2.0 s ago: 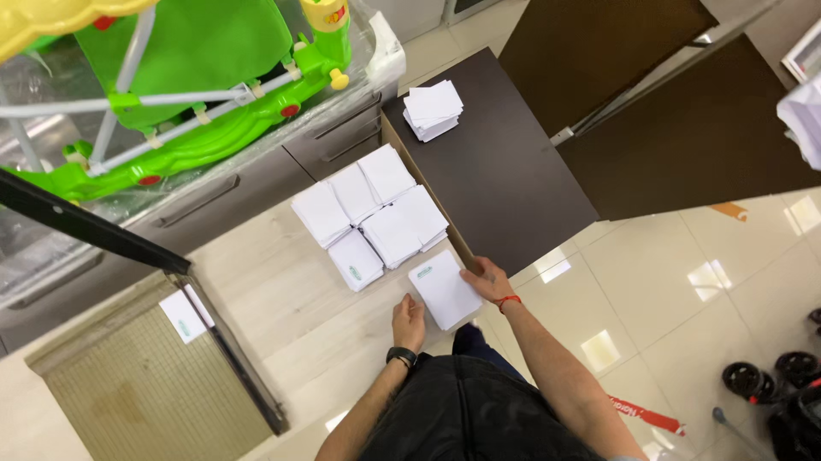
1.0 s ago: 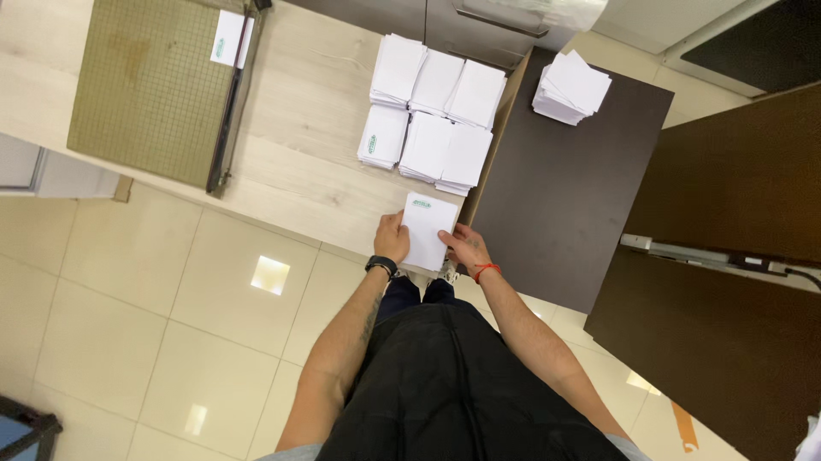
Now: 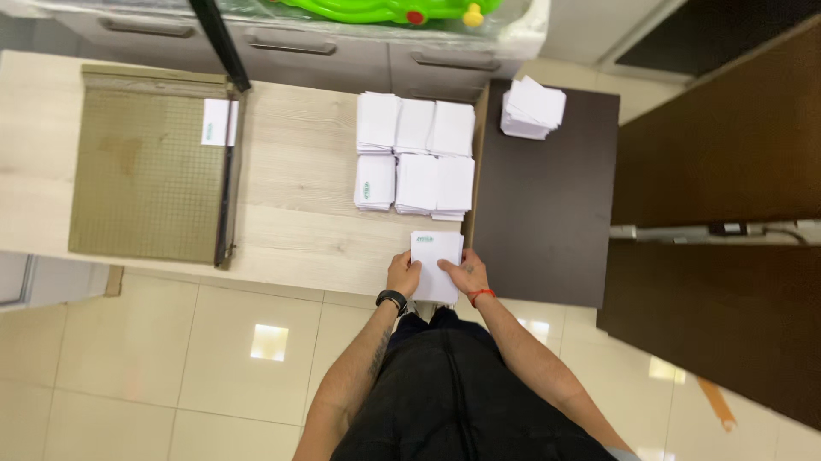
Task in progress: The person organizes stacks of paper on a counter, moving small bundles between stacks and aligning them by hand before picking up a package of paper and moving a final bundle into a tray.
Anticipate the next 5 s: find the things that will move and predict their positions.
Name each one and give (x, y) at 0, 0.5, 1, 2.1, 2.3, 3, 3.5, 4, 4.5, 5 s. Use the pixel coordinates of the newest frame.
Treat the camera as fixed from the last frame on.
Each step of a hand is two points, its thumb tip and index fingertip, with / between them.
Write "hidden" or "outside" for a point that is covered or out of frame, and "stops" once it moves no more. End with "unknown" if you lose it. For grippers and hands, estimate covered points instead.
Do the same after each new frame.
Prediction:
large white paper stack with green logo: (436, 266) (378, 261) (191, 220) (163, 211) stops
small white paper stack with green logo: (375, 182) (375, 182) (375, 182) (375, 182) (375, 182) (375, 182) (359, 174) (370, 177) (335, 207) (317, 233)
left hand: (421, 261)/(419, 248) (373, 268)/(366, 257) (188, 234)/(183, 224) (205, 196)/(177, 169) (268, 185)/(247, 161) (350, 183)/(333, 169) (350, 173)/(341, 158) (360, 185)/(354, 166) (337, 222)/(319, 206) (303, 251)/(275, 265)
right hand: (435, 263)/(453, 258) (371, 255)/(379, 243) (246, 232)/(265, 218) (351, 255)/(357, 251) (363, 253)/(369, 246) (347, 217)/(382, 207) (352, 207)/(380, 201) (372, 193)/(367, 205) (343, 216)/(350, 216) (314, 226)/(333, 214)

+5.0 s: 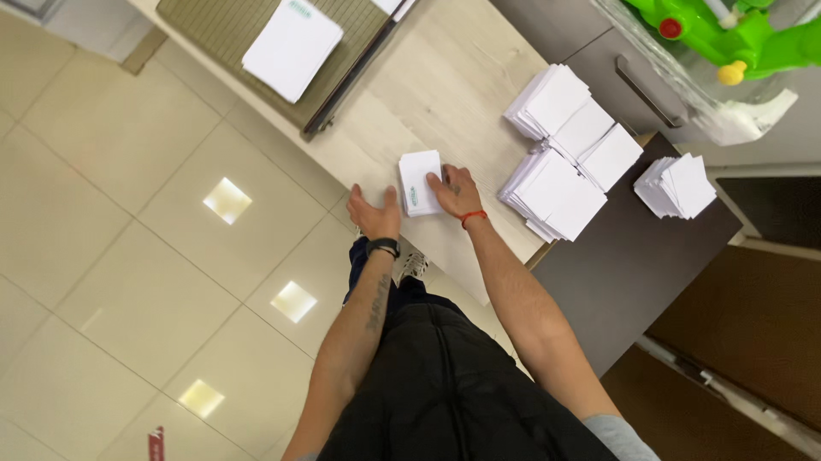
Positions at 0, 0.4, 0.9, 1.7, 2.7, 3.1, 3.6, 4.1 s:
small white paper stack with green logo: (421, 182) (399, 203) (382, 242) (575, 309) (635, 226) (653, 223) stops
left hand: (394, 187)/(358, 181) (388, 187)/(369, 193) (388, 225)/(382, 223) (571, 301)/(553, 271) (635, 224)/(610, 198) (694, 287)/(680, 255) (513, 189)/(505, 169) (590, 59)/(578, 52)
right hand: (424, 175)/(439, 170) (400, 195)/(410, 180) (380, 235)/(387, 216) (575, 317)/(582, 306) (634, 235)/(641, 236) (655, 250)/(664, 248) (536, 283)/(533, 276) (500, 167)/(488, 163)

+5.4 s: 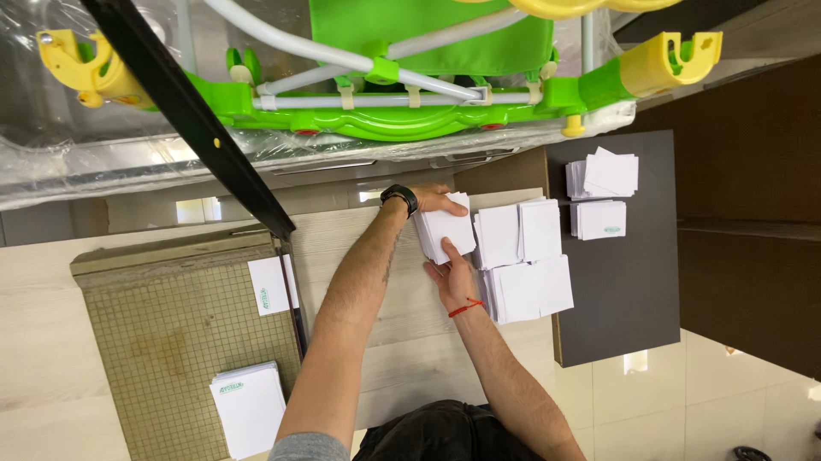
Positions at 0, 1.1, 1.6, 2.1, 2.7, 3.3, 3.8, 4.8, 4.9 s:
small blank white paper stack: (444, 227) (399, 266) (407, 321) (407, 319) (503, 385) (610, 282) (597, 255) (594, 248) (594, 248)
left hand: (467, 212)/(450, 196) (400, 298)/(386, 238) (402, 341)/(396, 304) (403, 340)/(383, 300) (508, 417)/(474, 365) (614, 294)/(571, 267) (602, 266)/(554, 249) (633, 325)/(582, 304) (617, 341)/(573, 320)
right hand: (444, 233)/(441, 242) (405, 293)/(408, 231) (421, 342)/(408, 291) (420, 342)/(407, 292) (519, 415)/(505, 366) (632, 294)/(619, 271) (613, 265)/(606, 251) (618, 259)/(627, 239) (639, 264)/(649, 248)

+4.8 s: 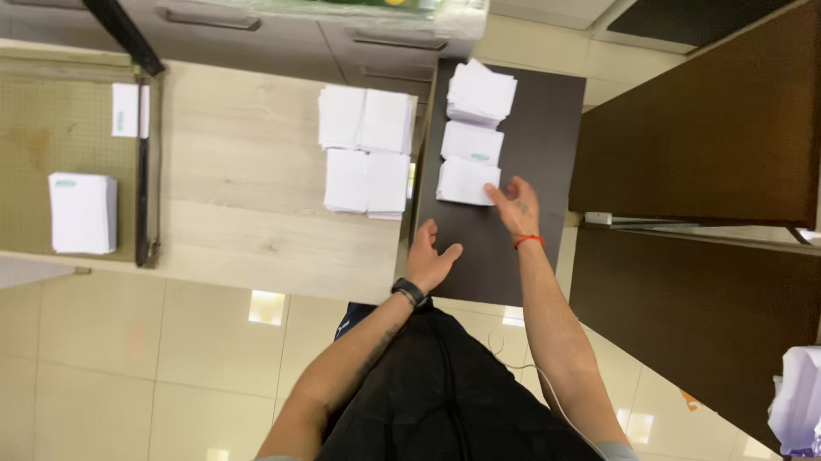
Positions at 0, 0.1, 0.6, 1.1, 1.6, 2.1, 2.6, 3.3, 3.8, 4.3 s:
small blank white paper stack: (341, 117) (341, 117) (341, 117) (341, 117) (341, 117) (352, 111) (356, 110) (356, 111) (324, 96) (316, 86)
left hand: (457, 242)/(426, 219) (441, 258)/(417, 237) (332, 220)/(322, 209) (312, 118)/(304, 103) (322, 99)/(320, 80) (363, 93)/(368, 77) (364, 94)/(369, 83) (360, 113)/(372, 93) (331, 97)/(336, 78) (316, 71)/(323, 72)
right hand: (483, 187)/(511, 179) (492, 189)/(516, 181) (365, 262)/(373, 251) (294, 255)/(312, 234) (274, 173)/(319, 164) (289, 134)/(336, 149) (293, 129)/(338, 140) (320, 126)/(346, 143) (295, 114)/(324, 131) (316, 99)/(341, 120)

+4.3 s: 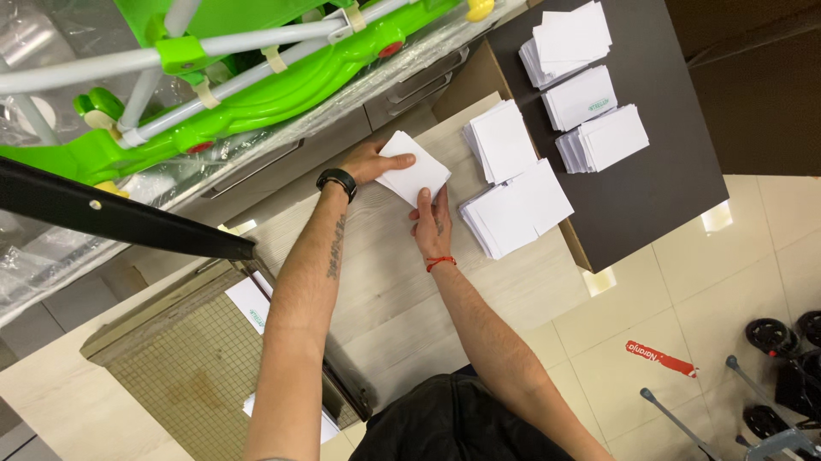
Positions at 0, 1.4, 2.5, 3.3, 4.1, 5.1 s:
small blank white paper stack: (413, 169) (392, 285) (395, 280) (394, 284) (390, 284) (633, 212)
left hand: (425, 160)/(399, 149) (397, 302)/(363, 272) (408, 304)/(388, 256) (392, 294)/(388, 254) (394, 301)/(361, 267) (624, 222)/(585, 208)
right hand: (425, 182)/(441, 180) (406, 302)/(388, 256) (412, 293)/(389, 252) (411, 299)/(387, 255) (411, 295)/(387, 259) (647, 215)/(631, 194)

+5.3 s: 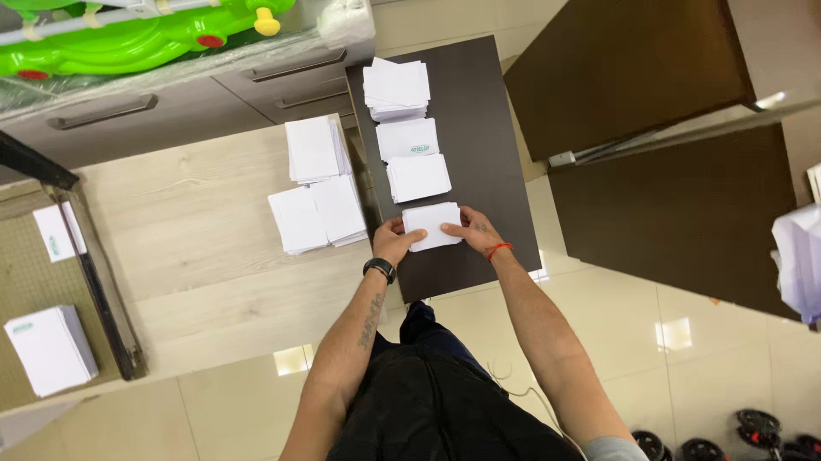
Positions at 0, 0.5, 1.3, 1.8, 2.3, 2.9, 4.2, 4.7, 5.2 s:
small blank white paper stack: (316, 149) (316, 149) (316, 149) (316, 149) (315, 150) (317, 144) (305, 128) (282, 125) (239, 138)
left hand: (431, 233)/(407, 221) (421, 225)/(389, 218) (392, 301)/(382, 294) (260, 219)/(263, 202) (303, 140)/(305, 148) (309, 140)/(299, 140) (303, 110)/(309, 108) (280, 109)/(280, 102) (231, 126)/(231, 117)
right hand: (437, 229)/(445, 212) (428, 221)/(441, 209) (437, 262)/(440, 270) (335, 212)/(339, 210) (314, 131)/(348, 143) (318, 130)/(341, 148) (291, 115)/(347, 130) (255, 134)/(326, 124) (216, 149)/(279, 111)

